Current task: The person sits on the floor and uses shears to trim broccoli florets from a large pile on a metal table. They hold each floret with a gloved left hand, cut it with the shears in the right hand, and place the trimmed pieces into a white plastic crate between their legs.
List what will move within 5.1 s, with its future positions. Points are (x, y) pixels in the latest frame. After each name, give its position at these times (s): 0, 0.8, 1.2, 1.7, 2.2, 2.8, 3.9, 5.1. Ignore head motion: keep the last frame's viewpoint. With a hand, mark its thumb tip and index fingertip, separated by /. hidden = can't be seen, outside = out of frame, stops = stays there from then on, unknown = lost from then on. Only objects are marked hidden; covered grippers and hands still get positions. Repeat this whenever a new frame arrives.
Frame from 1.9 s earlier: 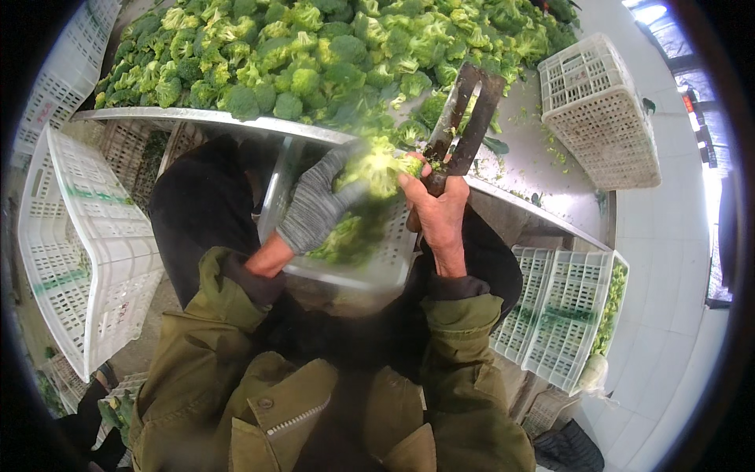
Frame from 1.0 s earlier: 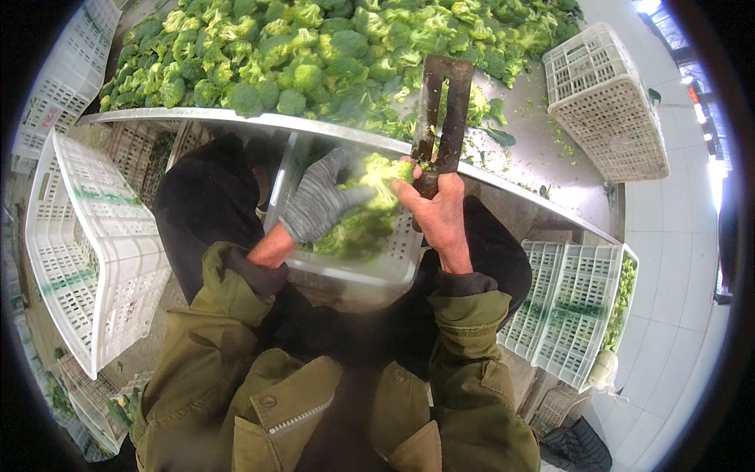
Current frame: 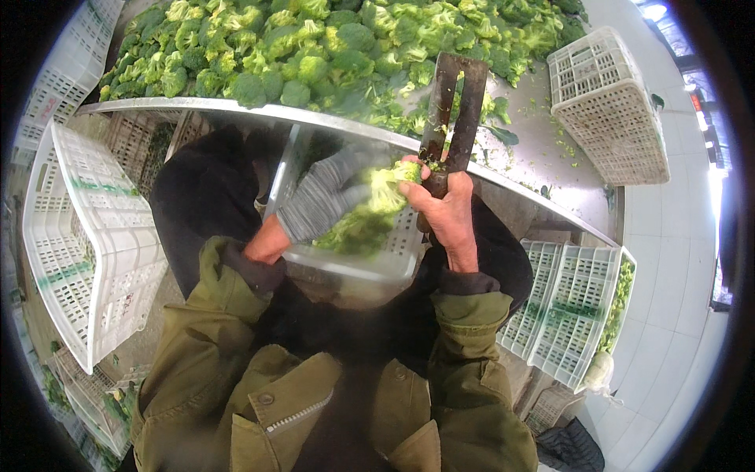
slotted metal cutting knife: (449, 125) (420, 139) (424, 139) (452, 130) (454, 134) (443, 138) (444, 143) (446, 137)
pale-stemmed broccoli piece: (389, 185) (382, 180) (385, 184) (392, 198) (395, 197) (387, 202) (394, 180) (392, 191)
left hand: (372, 193)/(383, 159) (364, 188)/(360, 167) (366, 189)/(365, 170) (375, 200)/(378, 186) (378, 202)/(382, 197) (372, 194)/(379, 183) (364, 185)/(369, 175) (383, 177)/(415, 167)
right hand: (405, 186)/(421, 177) (392, 194)/(409, 163) (395, 197)/(407, 180) (406, 183)/(419, 175) (408, 177)/(419, 172) (405, 182)/(418, 176) (396, 183)/(409, 183) (401, 192)/(407, 181)

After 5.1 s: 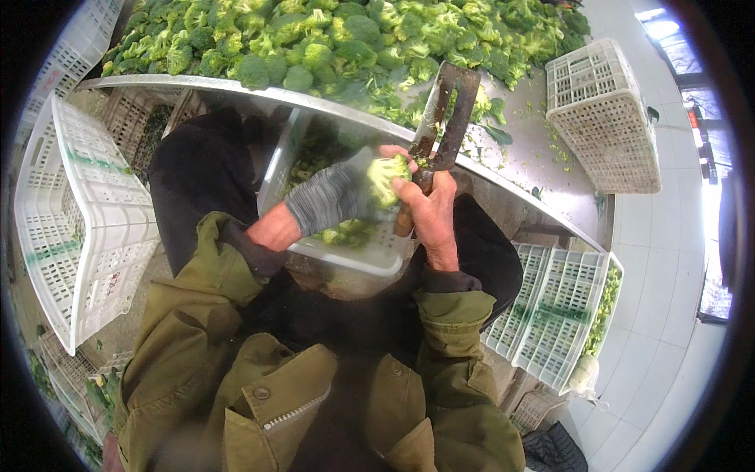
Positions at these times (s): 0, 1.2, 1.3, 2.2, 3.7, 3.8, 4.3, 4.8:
slotted metal cutting knife: (444, 130) (409, 150) (398, 148) (392, 148) (387, 145) (387, 146) (405, 153) (502, 107)
pale-stemmed broccoli piece: (388, 178) (375, 159) (372, 157) (367, 153) (369, 161) (370, 162) (370, 176) hidden
left hand: (380, 163)/(412, 157) (363, 161)/(376, 145) (369, 160)/(378, 144) (374, 163)/(371, 143) (371, 175)/(370, 152) (371, 176)/(372, 153) (360, 162)/(363, 149) (335, 137)/(342, 132)
right hand: (397, 180)/(403, 170) (386, 205)/(397, 204) (380, 207)/(390, 207) (369, 192)/(378, 215) (363, 189)/(373, 190) (364, 190)/(375, 190) (382, 197)/(394, 194) (468, 151)/(478, 151)

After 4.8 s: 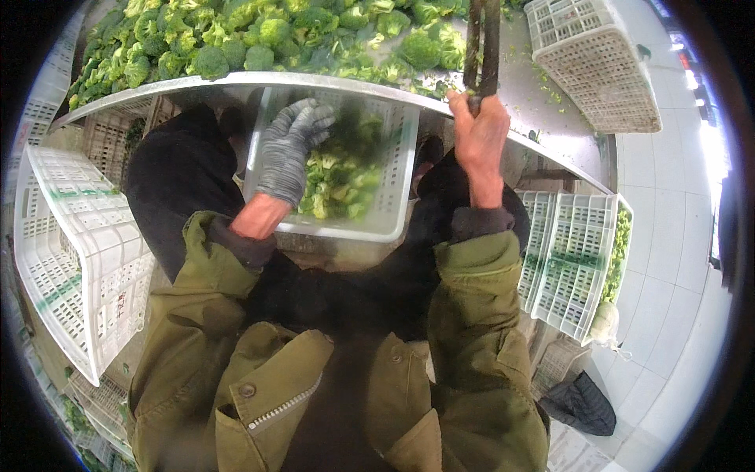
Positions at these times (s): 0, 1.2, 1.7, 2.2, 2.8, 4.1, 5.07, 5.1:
slotted metal cutting knife: (481, 50) (457, 16) (343, 110) (372, 102) (362, 111) (364, 101) (357, 121) (357, 121)
green broccoli head: (419, 50) (423, 38) (354, 125) (348, 127) (351, 132) (347, 127) (336, 125) (336, 124)
left hand: (309, 109)/(316, 103) (341, 129)/(352, 118) (332, 113)/(345, 107) (341, 122)/(348, 107) (355, 133)/(357, 112) (355, 138)/(350, 111) (341, 121)/(345, 110) (341, 121)/(345, 110)
right hand: (452, 100)/(463, 99) (432, 60)/(445, 45) (361, 149)/(363, 122) (369, 158)/(387, 153) (368, 161)/(386, 161) (357, 155)/(368, 158) (364, 193)/(357, 170) (364, 194)/(357, 171)

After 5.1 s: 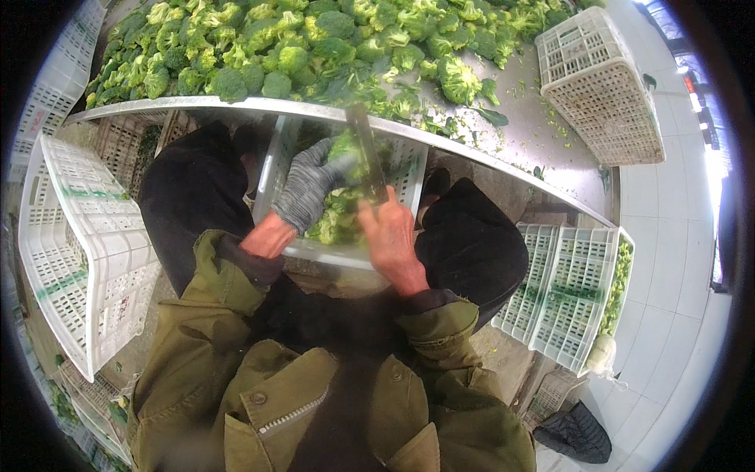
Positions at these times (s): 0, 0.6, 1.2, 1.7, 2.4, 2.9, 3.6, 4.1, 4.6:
slotted metal cutting knife: (368, 153) (363, 153) (363, 157) (360, 153) (400, 150) (470, 127) (411, 57) (451, 68) (470, 52)
green broccoli head: (348, 156) (350, 158) (353, 161) (359, 165) (349, 167) (359, 194) hidden hidden hidden
small broccoli floret: hidden hidden hidden hidden hidden hidden (407, 108) (368, 196) hidden
left hand: (353, 154)/(357, 142) (353, 159)/(352, 148) (351, 160)/(352, 151) (362, 172)/(364, 153) (348, 160)/(365, 150) (333, 146)/(343, 147) (352, 160)/(364, 156) (342, 156)/(349, 150) (352, 168)/(359, 158)
right hand: (370, 225)/(365, 202) (358, 208)/(366, 198) (359, 205)/(368, 203) (355, 203)/(368, 194) (376, 195)/(379, 205) (436, 161)/(438, 172) (418, 101)/(429, 94) (438, 121)/(446, 125) (447, 85)/(470, 88)

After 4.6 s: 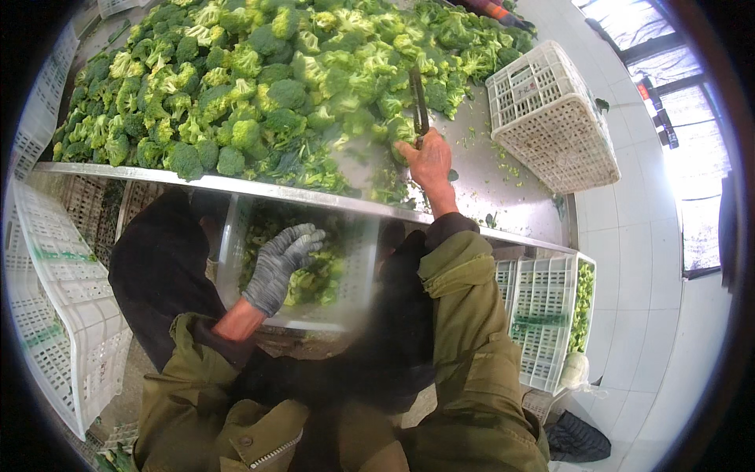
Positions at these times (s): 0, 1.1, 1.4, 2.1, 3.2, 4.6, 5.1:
slotted metal cutting knife: (420, 106) (442, 106) (403, 137) (406, 176) (351, 189) (335, 216) (323, 216)
large light green broccoli head: (402, 137) (412, 140) (377, 178) (355, 217) (325, 234) (308, 226) (311, 229)
left hand: (308, 239)/(313, 227) (320, 244)/(330, 225) (323, 231)/(329, 203) (311, 241)/(319, 212) (309, 235)/(321, 212) (305, 226)/(312, 200) (310, 230)/(316, 209)
right hand: (398, 143)/(420, 143) (419, 143)/(430, 145) (387, 193)/(403, 165) (360, 235)/(379, 231) (333, 258)/(349, 227) (330, 270)/(349, 261) (334, 265)/(347, 262)

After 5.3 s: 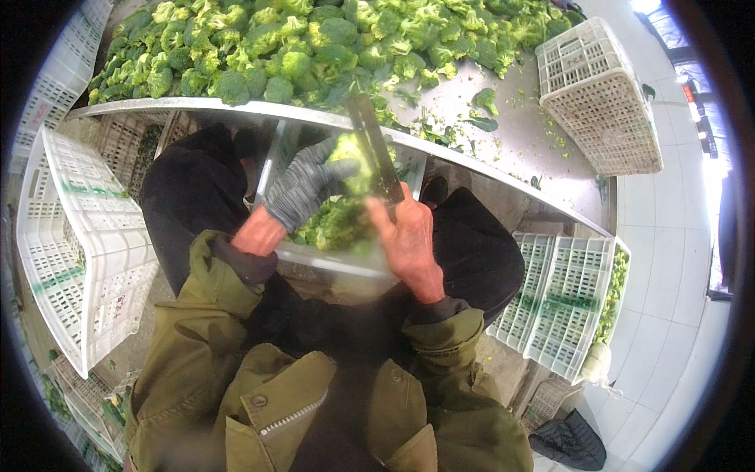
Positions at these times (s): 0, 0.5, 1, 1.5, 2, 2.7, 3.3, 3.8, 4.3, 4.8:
slotted metal cutting knife: (376, 149) (378, 155) (369, 145) (392, 154) (420, 150) (424, 114) (399, 126) (409, 127) (412, 142) (385, 148)
large light green broccoli head: (354, 160) (351, 160) (361, 162) (357, 163) (366, 160) (372, 163) (372, 169) (373, 173) (353, 180) (351, 164)
left hand: (354, 161)/(363, 144) (355, 161)/(361, 142) (359, 167)/(364, 149) (356, 169)/(366, 146) (355, 173)/(364, 146) (360, 175)/(366, 150) (368, 166)/(370, 155) (373, 178)/(375, 159) (346, 157)/(359, 150) (356, 163)/(360, 141)
right hand: (369, 204)/(385, 199) (380, 204)/(390, 211) (379, 195)/(391, 192) (375, 202)/(385, 203) (395, 193)/(398, 207) (403, 153)/(409, 156) (390, 173)/(396, 162) (393, 171)/(398, 159) (390, 185)/(396, 184) (367, 201)/(378, 209)

